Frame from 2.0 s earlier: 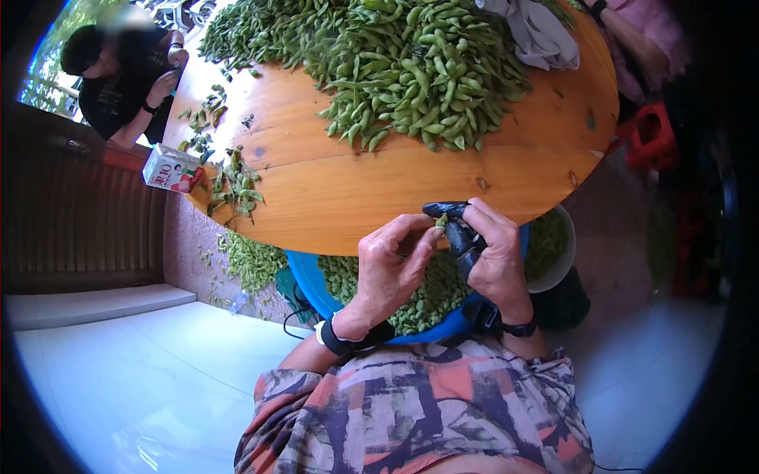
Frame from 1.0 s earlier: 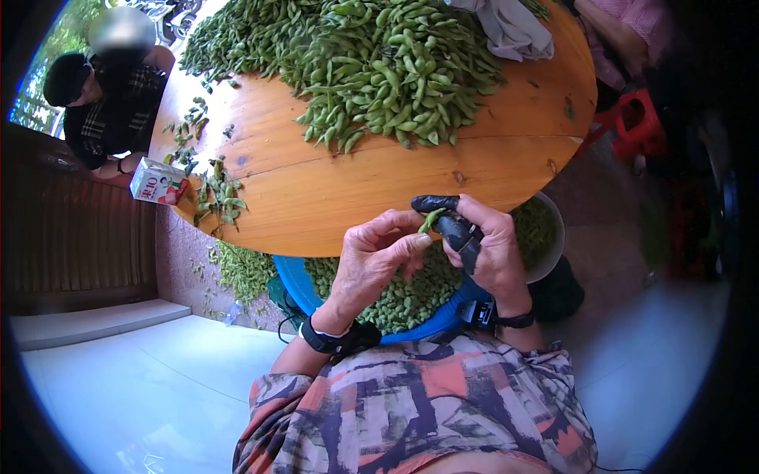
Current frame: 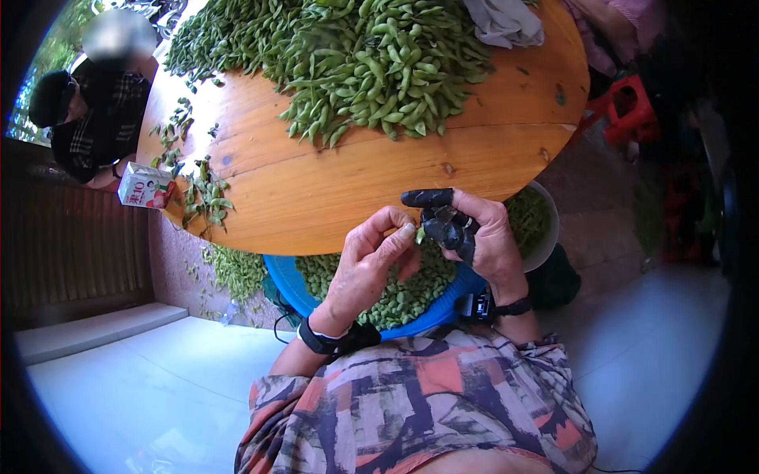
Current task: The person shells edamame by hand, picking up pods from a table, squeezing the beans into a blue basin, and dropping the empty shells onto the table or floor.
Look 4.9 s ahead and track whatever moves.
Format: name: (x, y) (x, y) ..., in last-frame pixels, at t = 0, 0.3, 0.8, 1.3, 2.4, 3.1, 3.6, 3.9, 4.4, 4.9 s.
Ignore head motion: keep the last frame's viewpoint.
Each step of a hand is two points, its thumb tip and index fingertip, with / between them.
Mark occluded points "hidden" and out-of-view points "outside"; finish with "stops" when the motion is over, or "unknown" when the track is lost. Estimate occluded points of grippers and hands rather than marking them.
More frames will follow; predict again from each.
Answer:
green edamame pod: (420, 233) (422, 229) (412, 224) (419, 209) (400, 219) (386, 216) (403, 214) (419, 220) (407, 214) (404, 222)
left hand: (410, 228)/(412, 236) (408, 224)/(413, 230) (410, 226)/(414, 212) (398, 232)/(410, 207) (396, 224)/(394, 217) (371, 213)/(382, 214) (386, 226)/(398, 223) (404, 231)/(416, 231) (404, 234)/(400, 238) (404, 232)/(396, 241)
right hand: (436, 226)/(420, 196) (441, 224)/(419, 195) (430, 231)/(411, 191) (425, 222)/(408, 191) (411, 217)/(397, 181) (406, 213)/(382, 188) (425, 210)/(410, 174) (440, 217)/(426, 180) (434, 253)/(418, 228) (439, 249)/(419, 225)

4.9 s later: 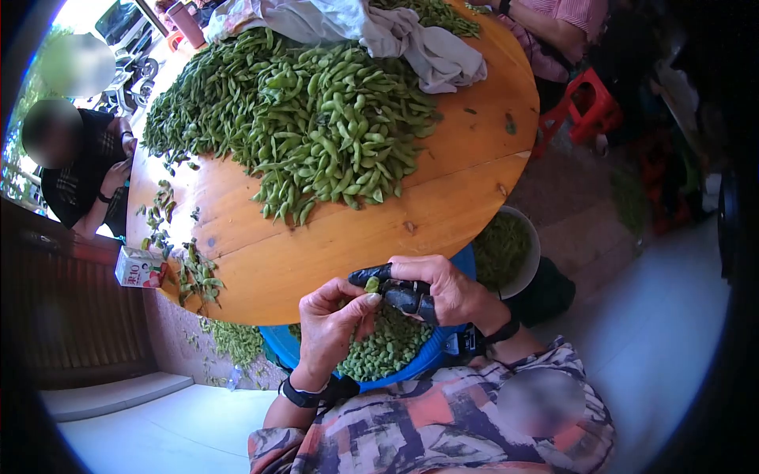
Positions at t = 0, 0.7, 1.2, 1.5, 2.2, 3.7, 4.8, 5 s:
green edamame pod: (372, 286) (370, 264) (359, 264) (367, 265) (357, 278) hidden hidden hidden
left hand: (374, 294)/(368, 303) (358, 274)/(357, 273) (353, 272)/(350, 272) (370, 278)/(353, 278) (356, 284)/(364, 277) (363, 359)/(368, 355) (339, 267)/(341, 261) (304, 249)/(304, 244)
right hand: (408, 303)/(386, 286) (383, 270)/(365, 275) (376, 276)/(364, 260) (373, 275)/(363, 261) (384, 296)/(371, 279) (541, 258)/(536, 241) (527, 252)/(521, 250) (532, 246)/(526, 237)

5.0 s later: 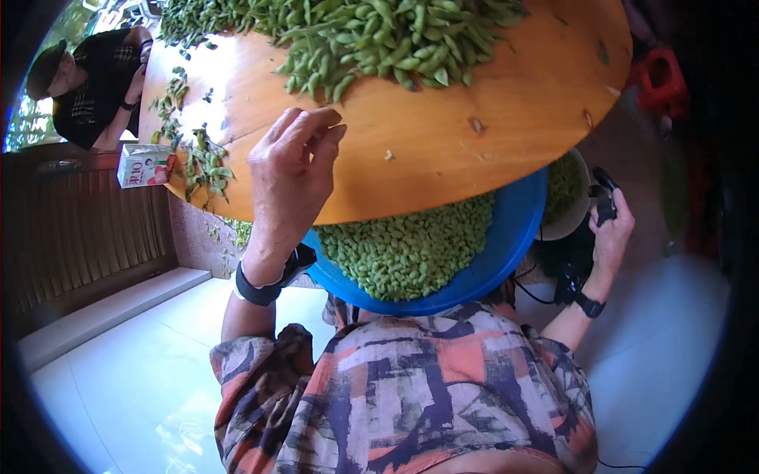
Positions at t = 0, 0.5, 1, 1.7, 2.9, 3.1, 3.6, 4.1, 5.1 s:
green edamame pod: hidden (343, 79) (405, 155) (407, 176) (407, 194) (411, 193) (577, 186) hidden hidden
green edamame pod: hidden hidden hidden hidden hidden hidden hidden (310, 55) (409, 168)
left hand: (335, 130)/(335, 123) (338, 98)/(332, 79) (399, 171)/(391, 165) (397, 190)/(367, 168) (406, 202)/(434, 177) (416, 209)/(433, 206) (436, 311)/(456, 298) (308, 60)/(301, 61) (397, 183)/(393, 175)
right hand: (602, 198)/(598, 185) (572, 169)/(556, 144) (432, 179)/(410, 170) (432, 182)/(412, 188) (434, 237)/(428, 205) (430, 224)/(436, 200) (600, 217)/(584, 187) (618, 194)/(621, 158) (438, 176)/(416, 171)

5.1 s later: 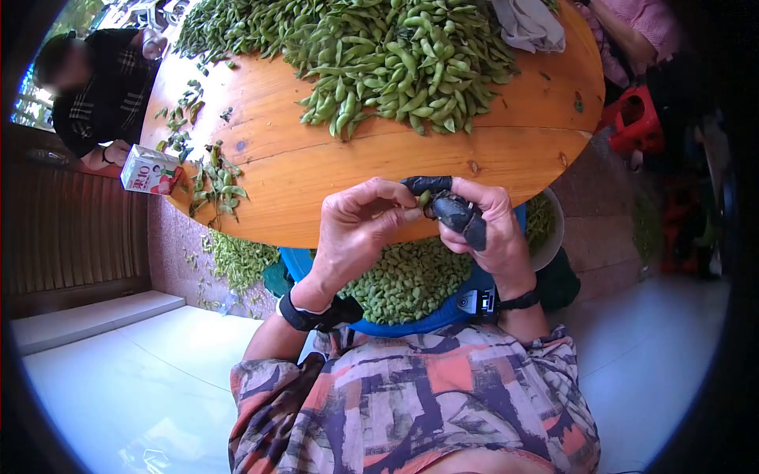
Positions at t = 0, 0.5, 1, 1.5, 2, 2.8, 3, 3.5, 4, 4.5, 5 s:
green edamame pod: (425, 199) (437, 204) (432, 217) (443, 240) (440, 231) (425, 226) (428, 222) (530, 217) hidden hidden hidden
green edamame pod: hidden hidden hidden hidden hidden hidden hidden hidden (333, 120) (430, 209) (432, 225)
left hand: (411, 212)/(410, 205) (427, 221)/(412, 213) (428, 231)/(402, 221) (432, 248)/(423, 221) (431, 236)/(444, 213) (425, 231)/(438, 204) (426, 228)/(437, 201) (424, 262)/(444, 247) (332, 124)/(329, 115) (423, 216)/(423, 215) (428, 231)/(425, 233)
right hand: (449, 206)/(430, 202) (456, 223)/(439, 215) (455, 233)/(439, 235) (471, 228)/(446, 244) (465, 261)/(456, 237) (449, 253)/(449, 232) (450, 248)/(451, 228) (542, 254)/(537, 222) (582, 231)/(582, 192) (456, 232)/(438, 196) (455, 253)/(434, 219)

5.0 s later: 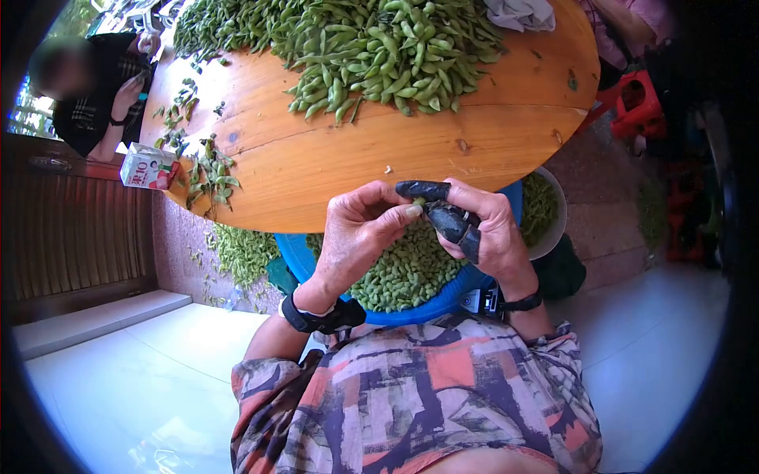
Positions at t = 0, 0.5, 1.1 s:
left hand: (415, 210)/(412, 213) (400, 249)/(398, 244) (385, 265)/(380, 261)
right hand: (444, 232)/(420, 198) (450, 260)/(433, 240) (448, 262)/(423, 233)

